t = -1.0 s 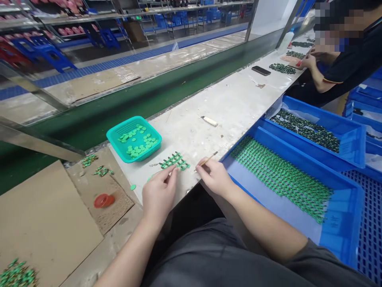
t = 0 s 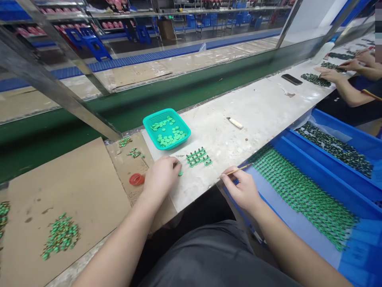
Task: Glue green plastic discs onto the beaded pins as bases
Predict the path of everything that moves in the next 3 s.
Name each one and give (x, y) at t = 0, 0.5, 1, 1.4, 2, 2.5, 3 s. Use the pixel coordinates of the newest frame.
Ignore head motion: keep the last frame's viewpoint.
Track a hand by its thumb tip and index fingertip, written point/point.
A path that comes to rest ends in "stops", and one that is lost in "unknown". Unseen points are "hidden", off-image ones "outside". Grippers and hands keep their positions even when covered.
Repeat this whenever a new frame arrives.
wooden glue applicator stick: (235, 171) (230, 172) (231, 172) (227, 173) (227, 174) (221, 179) (208, 186)
left hand: (176, 165)/(178, 167) (169, 172)/(173, 173) (172, 174)/(177, 174) (173, 181)/(174, 184) (176, 172)/(176, 175) (156, 171)/(160, 176) (152, 217)/(156, 213)
right hand: (222, 175)/(221, 180) (219, 177)/(218, 181) (219, 177)/(218, 181) (217, 178)/(216, 182) (217, 179)/(216, 184) (213, 183)/(212, 187) (206, 192)/(200, 193)

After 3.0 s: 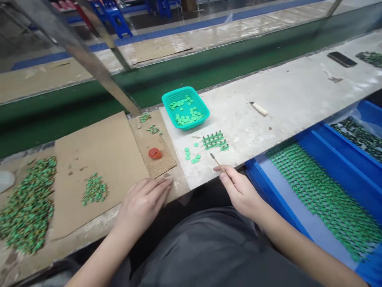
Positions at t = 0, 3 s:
wooden glue applicator stick: (222, 168) (149, 142)
right hand: (220, 174)/(212, 174) (139, 152)/(148, 158)

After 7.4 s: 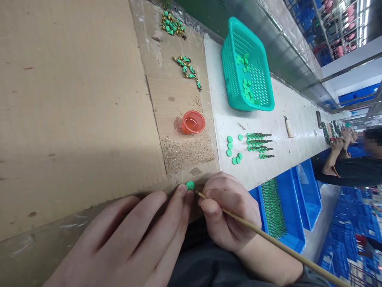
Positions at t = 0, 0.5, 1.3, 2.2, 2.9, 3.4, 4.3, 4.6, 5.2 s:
wooden glue applicator stick: (269, 238) (276, 231) (226, 232) (242, 235) outside (216, 206) (272, 176) (267, 175) (244, 166)
green plastic disc: (190, 186) (190, 185) (188, 200) (189, 193) (189, 193) (190, 193) (190, 188) (192, 188) (202, 190)
green and gold beaded pin: hidden hidden hidden hidden hidden (179, 210) (194, 191) stops
left hand: (164, 229)/(185, 216) (164, 230)/(189, 218) (179, 239)/(185, 221) unknown
right hand: (206, 204)/(201, 208) (212, 203)/(205, 206) (199, 207)/(198, 216) (217, 217)/(216, 224) unknown

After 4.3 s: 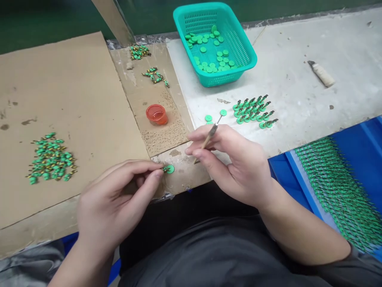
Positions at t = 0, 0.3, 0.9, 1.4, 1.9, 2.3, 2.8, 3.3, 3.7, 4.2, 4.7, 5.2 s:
wooden glue applicator stick: (208, 140) (211, 141) (188, 138) (173, 137) (171, 142) (156, 153) (175, 142) (172, 150) (168, 147) (220, 147) (218, 158) (289, 185)
green plastic disc: (170, 169) (171, 169) (173, 168) hidden hidden hidden hidden hidden hidden (171, 174) (154, 230) (249, 132)
green and gold beaded pin: (164, 169) (166, 169) (167, 168) hidden hidden hidden hidden hidden hidden (164, 172) (147, 215) (246, 128)
left hand: (158, 173)/(161, 171) (161, 172)/(165, 170) (164, 174)/(167, 171) (162, 175)/(166, 169) (162, 174)/(165, 171) (161, 173)/(166, 172) (163, 170)/(166, 168) (164, 172)/(166, 171) (164, 173)/(167, 171) (157, 174)/(159, 173) (121, 238)/(136, 218) (258, 127)/(251, 131)
right hand: (197, 153)/(187, 140) (199, 153)/(192, 154) (170, 159)/(178, 168) (160, 159)/(169, 171) (161, 163)/(175, 178) (158, 166)/(153, 169) (163, 163)/(164, 171) (165, 166)/(156, 166) (162, 167)/(153, 163) (197, 157)/(206, 167) (201, 162)/(204, 171) (282, 190)/(272, 204)

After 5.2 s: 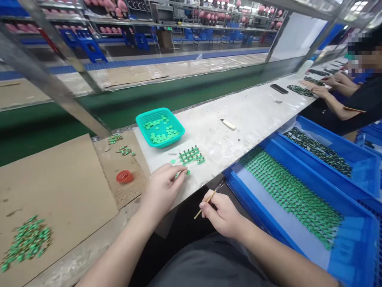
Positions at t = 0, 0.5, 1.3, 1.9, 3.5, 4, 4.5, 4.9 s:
wooden glue applicator stick: (208, 200) (226, 195) (217, 204) (173, 234) (122, 165) (123, 165) (119, 169) (111, 227)
green plastic disc: (188, 173) (191, 170) (196, 165) (196, 165) hidden hidden hidden hidden
green and gold beaded pin: (186, 171) (194, 160) (196, 163) (196, 163) hidden hidden hidden hidden
green plastic disc: hidden hidden hidden (129, 223) hidden hidden hidden (141, 219)
left hand: (183, 171)/(186, 173) (194, 160)/(194, 160) (177, 173)/(176, 177) (123, 226)/(127, 223) unknown
right hand: (199, 204)/(204, 217) (220, 196)/(223, 207) (212, 205)/(203, 207) (164, 229)/(148, 217) (107, 177)/(120, 184) (108, 178)/(121, 184) (105, 181)/(116, 186) (110, 226)/(105, 224)

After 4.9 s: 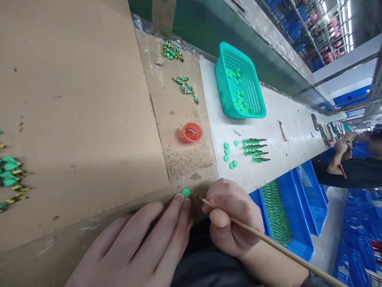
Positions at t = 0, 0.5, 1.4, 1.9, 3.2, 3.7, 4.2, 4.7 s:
wooden glue applicator stick: (269, 240) (247, 224) (239, 238) (239, 236) (257, 124) (243, 123) (276, 143) (263, 243)
left hand: (173, 238)/(186, 219) (176, 236)/(189, 218) (172, 245)/(189, 229) (174, 247)/(190, 230) (177, 230)/(185, 215) unknown
right hand: (214, 216)/(205, 209) (202, 201)/(197, 189) (203, 220)/(199, 222) (201, 218)/(197, 220) (213, 124)/(213, 142) (207, 120)/(208, 142) (220, 139)/(215, 149) (207, 218)/(199, 214)

